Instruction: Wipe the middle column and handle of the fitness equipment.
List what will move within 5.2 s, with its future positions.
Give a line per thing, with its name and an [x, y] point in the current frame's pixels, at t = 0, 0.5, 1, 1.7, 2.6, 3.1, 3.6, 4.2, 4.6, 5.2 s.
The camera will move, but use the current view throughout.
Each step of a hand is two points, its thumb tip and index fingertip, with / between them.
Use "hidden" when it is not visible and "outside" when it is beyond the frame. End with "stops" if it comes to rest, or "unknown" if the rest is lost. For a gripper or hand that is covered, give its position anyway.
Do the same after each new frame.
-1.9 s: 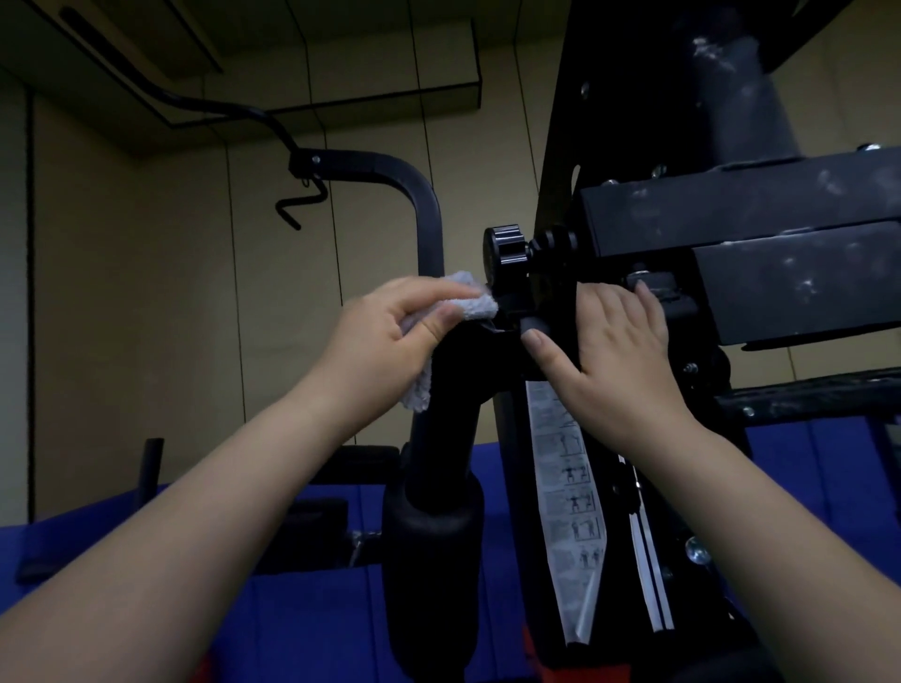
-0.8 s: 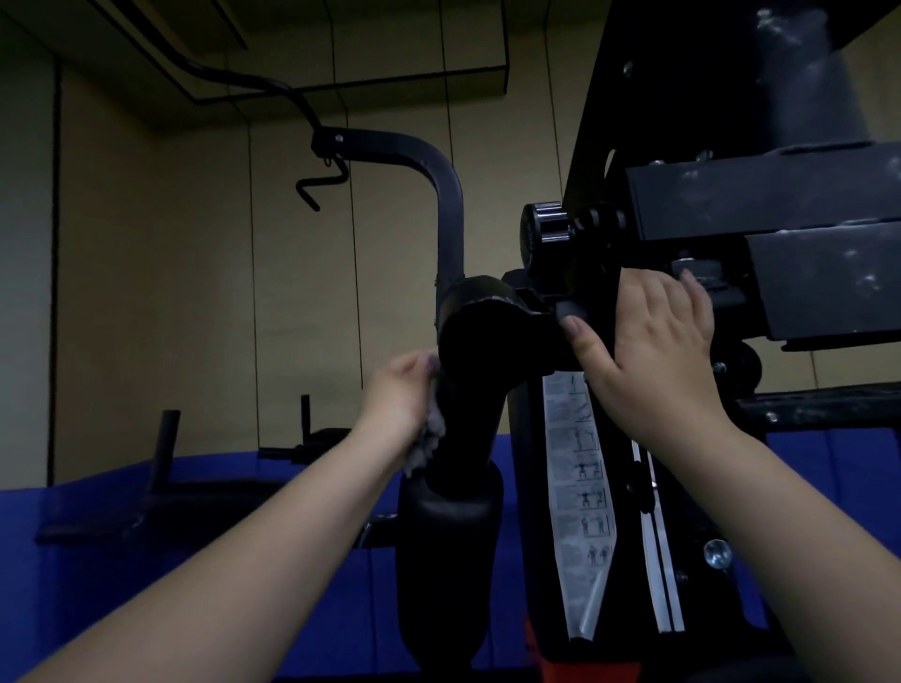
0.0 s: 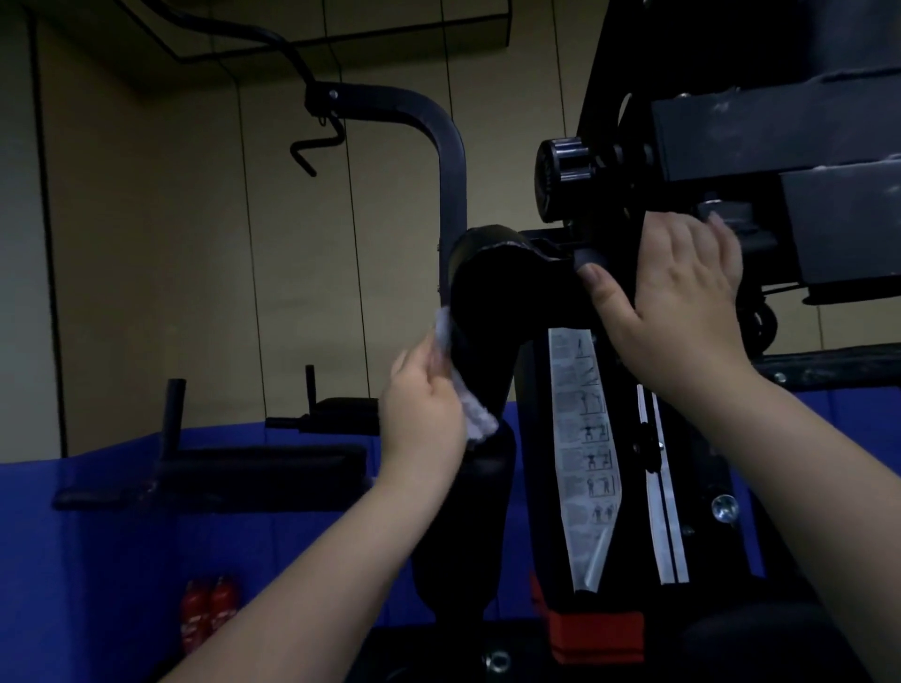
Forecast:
small gray cleaning cloth: [462, 387] [501, 258] [473, 258] [624, 302] [895, 179] [865, 163] [883, 179] outside outside [734, 95]
left hand: [431, 357]/[443, 328] [483, 278]/[523, 233] [489, 197]/[523, 202] [628, 324]/[600, 266] [742, 261]/[728, 199] [731, 271]/[722, 198] [731, 275]/[722, 202] [697, 283]/[706, 211] [695, 269]/[728, 182] [658, 165]/[629, 149]
right hand: [593, 260]/[634, 215] [594, 261]/[630, 216] [600, 260]/[627, 225] [703, 300]/[672, 258] [892, 184]/outside [856, 166]/[868, 121] [851, 195]/[888, 135] outside outside [727, 102]/[725, 47]

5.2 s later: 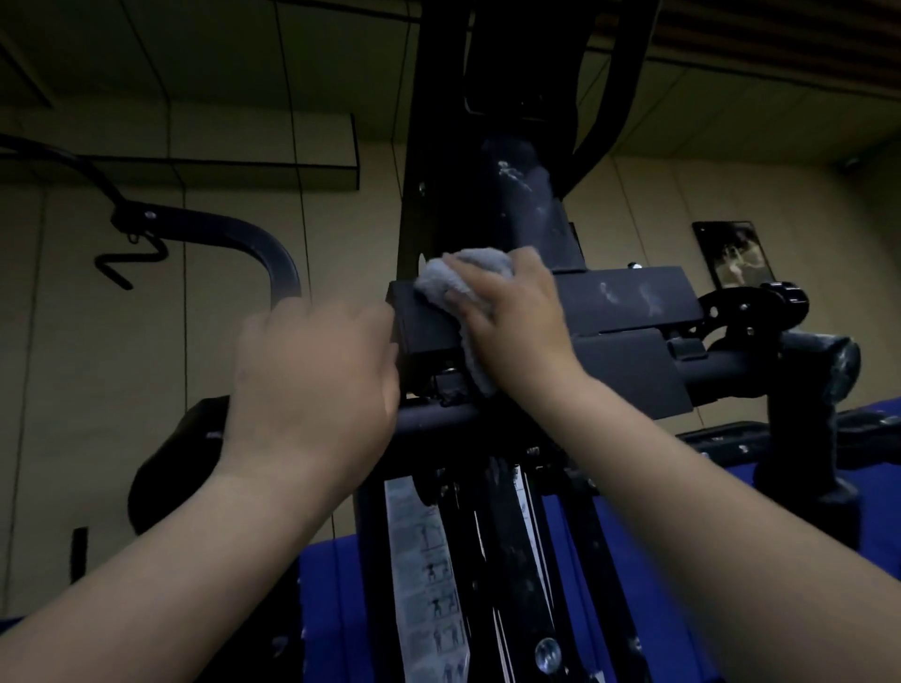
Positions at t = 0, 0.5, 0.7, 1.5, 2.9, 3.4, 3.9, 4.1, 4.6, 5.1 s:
small gray cleaning cloth: [458, 282] [526, 269] [558, 275] [688, 281] [525, 158] [500, 187] [560, 210] [550, 196] [614, 241] [609, 235]
left hand: [382, 345]/[366, 325] [399, 356]/[383, 310] [399, 356]/[387, 306] [407, 366]/[384, 320] [491, 283]/[468, 240] [491, 283]/[467, 247] [492, 284]/[465, 248] [491, 285]/[465, 250] [484, 288]/[459, 248] [492, 312]/[481, 258]
right hand: [451, 287]/[446, 245] [524, 264]/[531, 235] [551, 281]/[554, 244] [680, 279]/[686, 267] [526, 183]/[520, 146] [506, 215]/[503, 198] [568, 215]/[564, 191] [550, 204]/[547, 173] [612, 249]/[598, 218] [600, 233]/[595, 214]

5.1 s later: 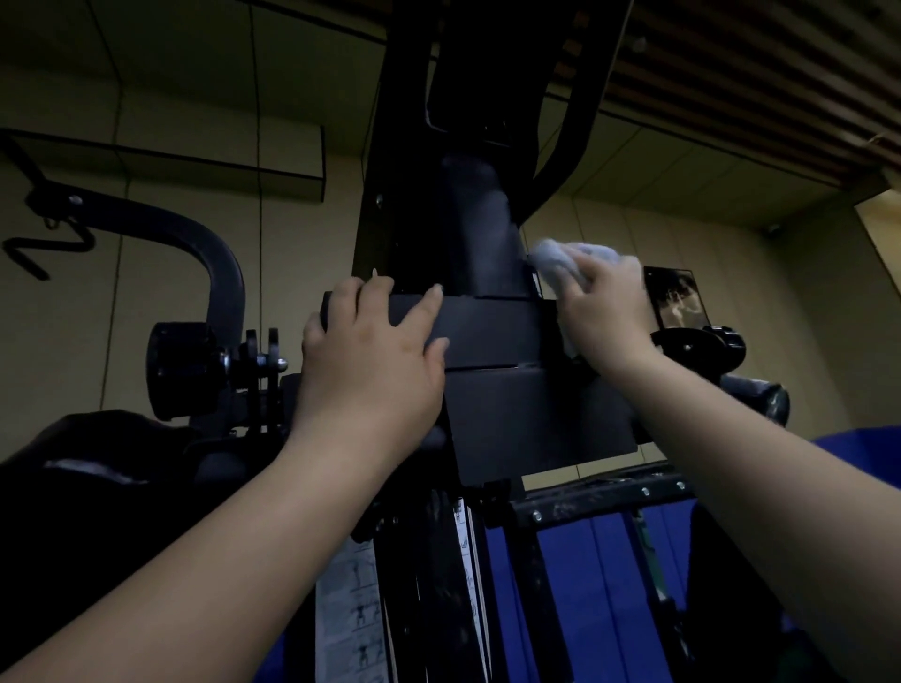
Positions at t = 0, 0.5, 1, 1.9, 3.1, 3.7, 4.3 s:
small gray cleaning cloth: [563, 265] [569, 254] [545, 246] [501, 235] [467, 256] [546, 248] [547, 357]
left hand: [436, 333]/[429, 275] [436, 339]/[434, 286] [433, 343]/[432, 295] [436, 338]/[436, 282] [436, 336]/[435, 281] [433, 334]/[433, 280] [453, 345]/[444, 295]
right hand: [554, 261]/[550, 242] [562, 261]/[559, 238] [541, 248]/[532, 247] [497, 274]/[491, 231] [473, 281]/[441, 266] [548, 273]/[538, 232] [547, 386]/[531, 335]

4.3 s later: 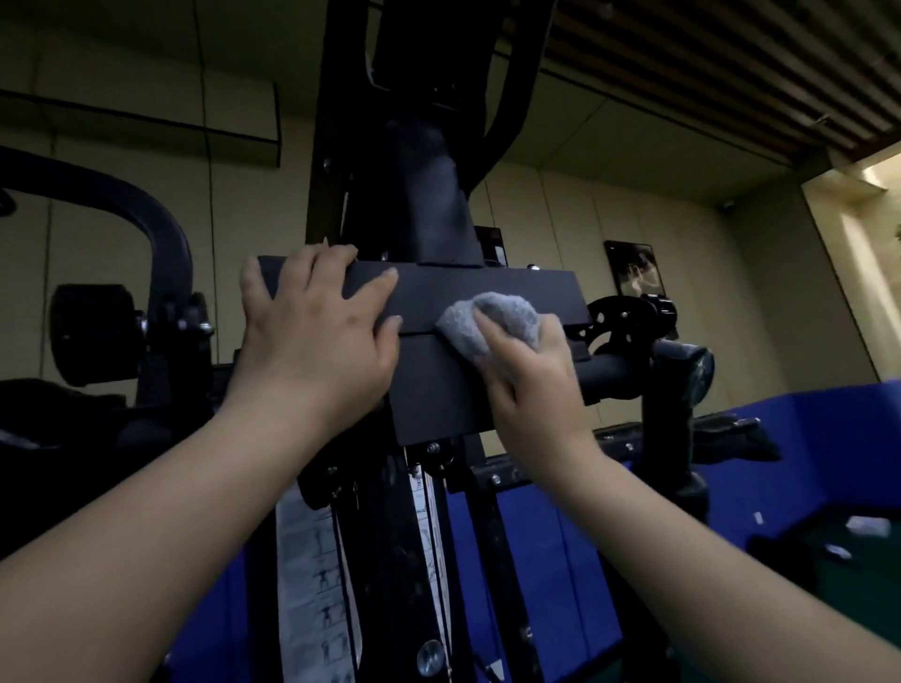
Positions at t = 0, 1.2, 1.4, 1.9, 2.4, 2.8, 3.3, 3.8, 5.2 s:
small gray cleaning cloth: [487, 324] [628, 354] [606, 372] [566, 487] [482, 582] [478, 613] [417, 545] [416, 513] [390, 461]
left hand: [393, 312]/[385, 262] [535, 411]/[533, 333] [526, 411]/[529, 336] [423, 490]/[458, 454] [369, 625]/[372, 562] [425, 669]/[393, 603] [423, 647]/[396, 604] [426, 645]/[393, 598] [421, 619]/[382, 565]
right hand: [488, 351]/[473, 302] [628, 372]/[616, 343] [604, 383]/[595, 352] [569, 500]/[564, 454] [479, 591]/[487, 549] [475, 623]/[480, 585] [416, 562]/[411, 524] [408, 528]/[401, 513] [392, 467]/[377, 447]

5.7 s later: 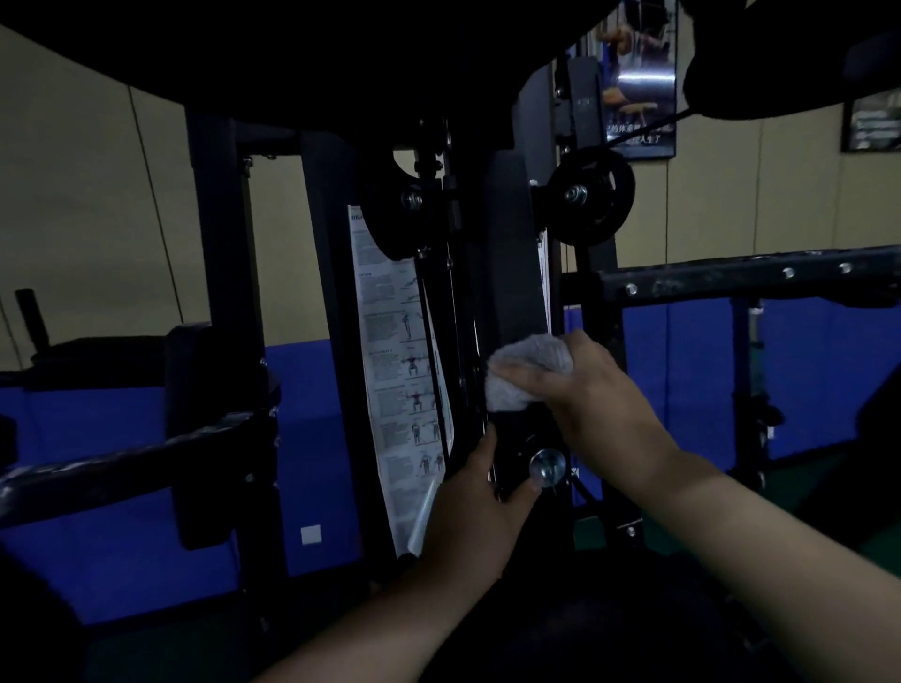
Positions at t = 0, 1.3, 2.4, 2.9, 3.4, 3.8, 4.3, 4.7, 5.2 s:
small gray cleaning cloth: [524, 369] [576, 440] [616, 457] [486, 283] [543, 327] [580, 553] [739, 603] [579, 541] [593, 536]
left hand: [548, 476]/[499, 411] [562, 602]/[518, 551] [568, 616]/[518, 553] [567, 608]/[519, 547] [564, 608]/[518, 551] [557, 610]/[519, 581] [550, 603]/[515, 553] outside/[472, 590] outside/[467, 589]
right hand: [549, 393]/[497, 356] [569, 457]/[547, 424] [605, 484]/[591, 431] [479, 311]/[472, 278] [568, 353]/[547, 314] [572, 570]/[548, 524] [735, 612]/[724, 604] [568, 550]/[566, 539] [583, 550]/[576, 530]

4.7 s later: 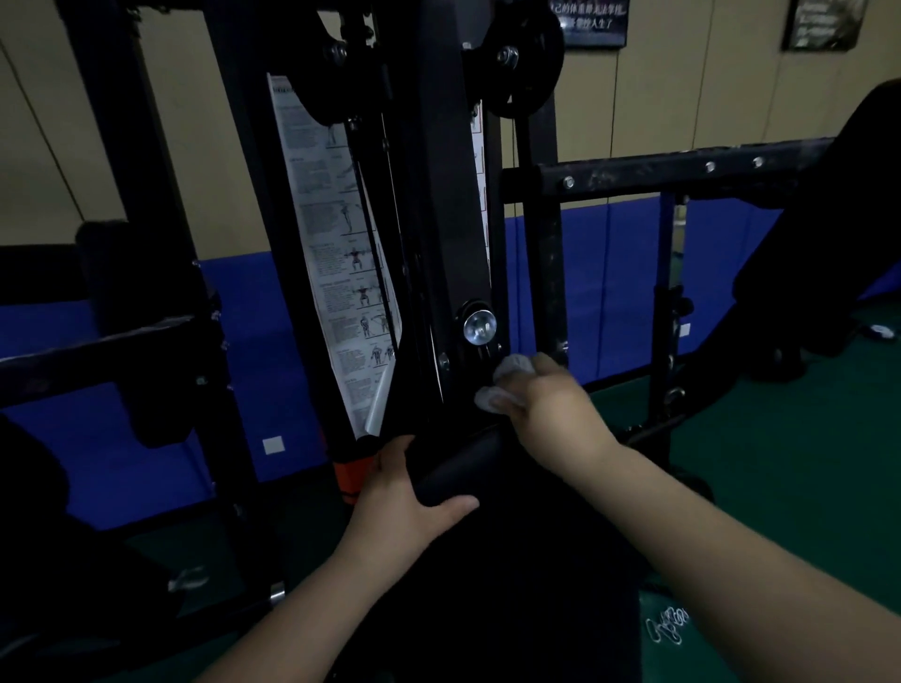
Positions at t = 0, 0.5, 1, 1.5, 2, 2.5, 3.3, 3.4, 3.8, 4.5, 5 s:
small gray cleaning cloth: [507, 386] [518, 382] [578, 465] outside outside outside outside outside outside outside [13, 396]
left hand: [472, 501]/[419, 434] [465, 506]/[413, 431] [400, 566]/[379, 513] outside outside outside outside outside outside outside outside
right hand: [497, 392]/[497, 387] [509, 392]/[505, 380] [572, 462]/[573, 441] outside outside outside outside outside outside outside/[8, 314] outside/[29, 372]

